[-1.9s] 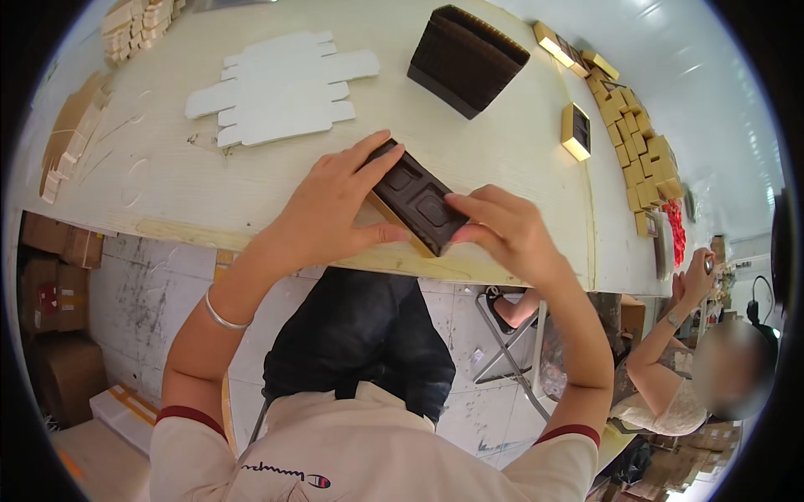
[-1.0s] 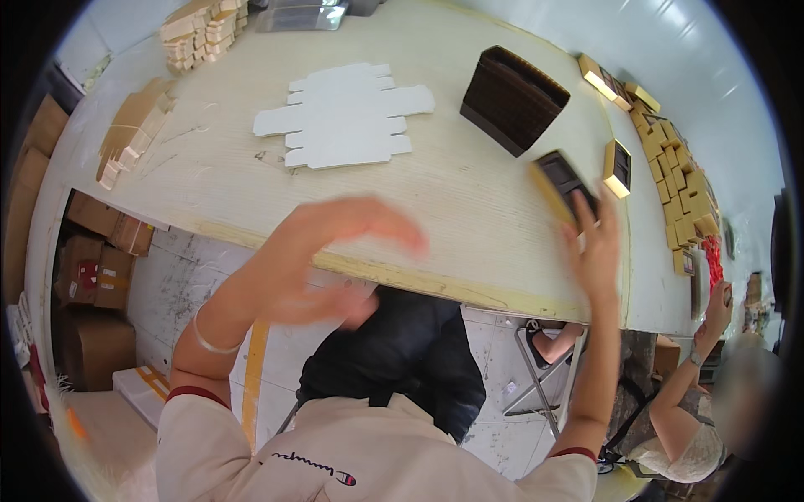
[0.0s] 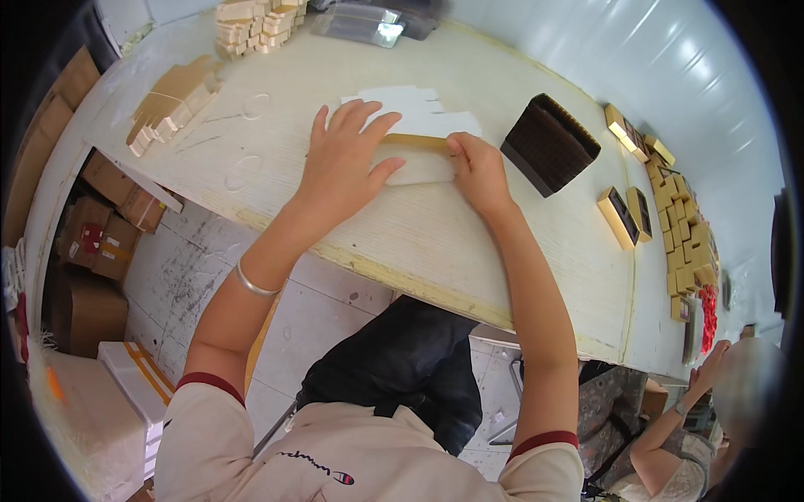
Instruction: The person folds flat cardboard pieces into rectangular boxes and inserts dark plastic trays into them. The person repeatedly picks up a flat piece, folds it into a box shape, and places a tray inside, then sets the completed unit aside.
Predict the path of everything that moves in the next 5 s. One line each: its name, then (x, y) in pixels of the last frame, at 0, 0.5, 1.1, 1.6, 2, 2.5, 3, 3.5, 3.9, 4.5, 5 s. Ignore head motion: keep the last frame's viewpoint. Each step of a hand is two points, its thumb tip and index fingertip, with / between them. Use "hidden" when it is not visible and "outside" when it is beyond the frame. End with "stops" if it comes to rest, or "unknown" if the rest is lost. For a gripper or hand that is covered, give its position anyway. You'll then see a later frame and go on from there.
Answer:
gold and white folding cardboard box: (412, 131) (473, 275) (484, 267) (490, 285) (473, 307) (472, 286) (481, 281) (498, 285) (500, 271) (499, 268) (498, 252)
left hand: (398, 154)/(398, 128) (445, 332)/(452, 317) (451, 314)/(450, 304) (456, 281)/(460, 262) (460, 257)/(471, 258) (471, 260)/(471, 262) (450, 305)/(444, 278) (442, 326)/(462, 296) (466, 318)/(477, 298) (485, 307)/(476, 295) (485, 281)/(490, 263)
right hand: (444, 152)/(446, 142) (493, 344)/(503, 345) (478, 326)/(485, 317) (479, 311)/(481, 263) (490, 350)/(493, 329) (472, 329)/(471, 310) (491, 303)/(499, 294) (492, 312)/(497, 297) (477, 315)/(490, 307) (487, 331)/(491, 310) (487, 294)/(499, 280)

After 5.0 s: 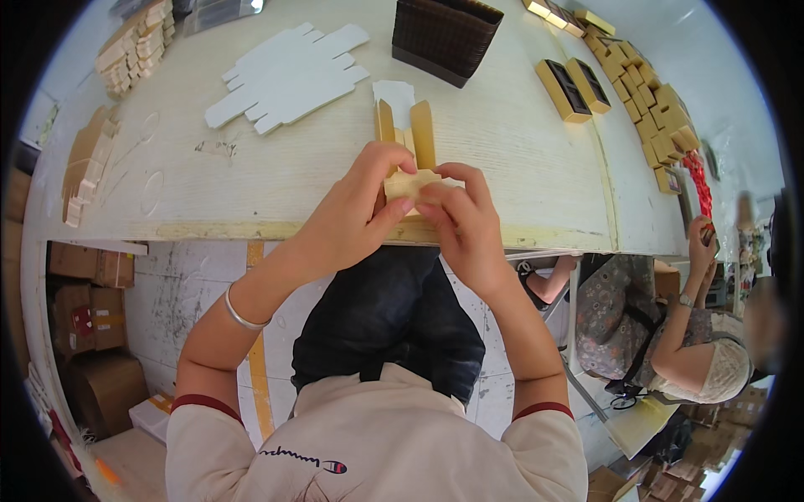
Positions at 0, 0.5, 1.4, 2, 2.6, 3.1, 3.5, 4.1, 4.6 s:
gold and white folding cardboard box: (406, 161) (414, 157) (411, 175) (408, 162) (410, 158) (410, 154) (413, 158) (390, 187) (397, 180)
left hand: (408, 199)/(406, 177) (393, 219)/(382, 209) (381, 251)/(387, 227) (407, 223)/(409, 201) (412, 179)/(411, 182) (408, 199)/(408, 186) (400, 218)/(385, 206) (363, 213)/(362, 146) (369, 217)/(359, 149)
right hand: (420, 212)/(424, 193) (420, 226)/(415, 217) (466, 237)/(451, 203) (425, 218)/(431, 205) (432, 209)/(436, 186) (429, 206)/(424, 190) (415, 220)/(407, 203) (481, 22)/(485, 23) (488, 7)/(495, 7)

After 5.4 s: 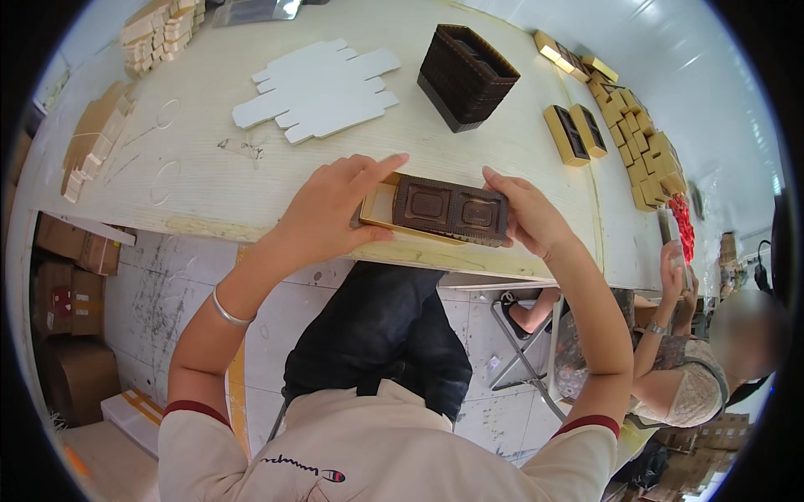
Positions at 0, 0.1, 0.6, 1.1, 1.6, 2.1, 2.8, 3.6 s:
gold and white folding cardboard box: (415, 211) (413, 217) (405, 225) (405, 221) (412, 221) (407, 211) (405, 208) (415, 207)
dark plastic tray: (450, 210) (440, 213) (416, 212) (412, 211) (416, 212) (411, 202) (408, 200) (419, 200)
left hand: (388, 237)/(399, 167) (386, 238)/(399, 171) (377, 241)/(408, 167) (393, 245)/(424, 173) (396, 243)/(421, 176) (407, 236)/(433, 178) (405, 243)/(450, 207) (404, 233)/(444, 186)
right hand: (483, 168)/(477, 196) (482, 170)/(469, 192) (452, 258)/(442, 215) (446, 258)/(437, 216) (416, 262)/(427, 213) (437, 253)/(460, 188) (438, 248)/(463, 179) (455, 232)/(462, 213)

